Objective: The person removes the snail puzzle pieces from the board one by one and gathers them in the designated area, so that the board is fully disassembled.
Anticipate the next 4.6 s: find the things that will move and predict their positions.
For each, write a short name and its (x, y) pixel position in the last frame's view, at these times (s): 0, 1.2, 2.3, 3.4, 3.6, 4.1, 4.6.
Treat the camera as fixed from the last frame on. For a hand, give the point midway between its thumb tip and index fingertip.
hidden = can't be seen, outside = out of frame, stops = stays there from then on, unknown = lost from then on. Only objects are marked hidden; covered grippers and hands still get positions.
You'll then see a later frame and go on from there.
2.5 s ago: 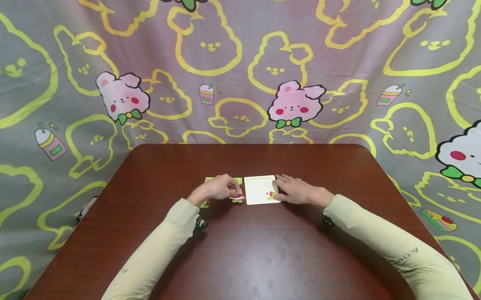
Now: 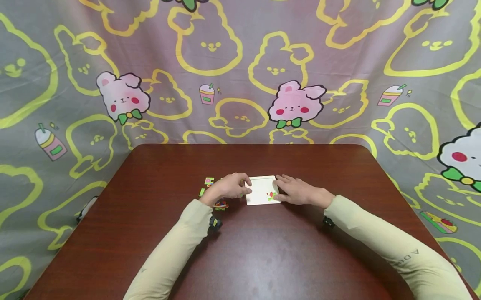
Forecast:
green and orange corner puzzle piece: (272, 196) (272, 196) (271, 193) (255, 190) (251, 192) (242, 202) (238, 205)
left hand: (250, 190) (271, 195) (269, 190) (253, 186) (250, 188) (242, 198) (237, 200)

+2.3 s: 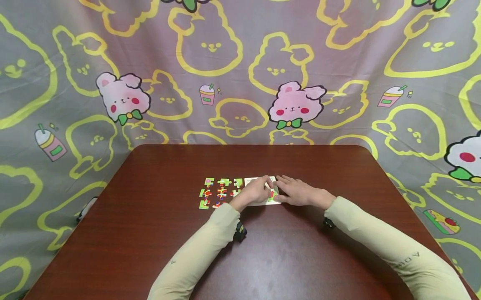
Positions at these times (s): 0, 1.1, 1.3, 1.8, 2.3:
green and orange corner puzzle piece: (271, 194) (255, 190) (251, 193) (242, 203) (238, 206)
left hand: (269, 191) (253, 186) (250, 189) (242, 199) (237, 201)

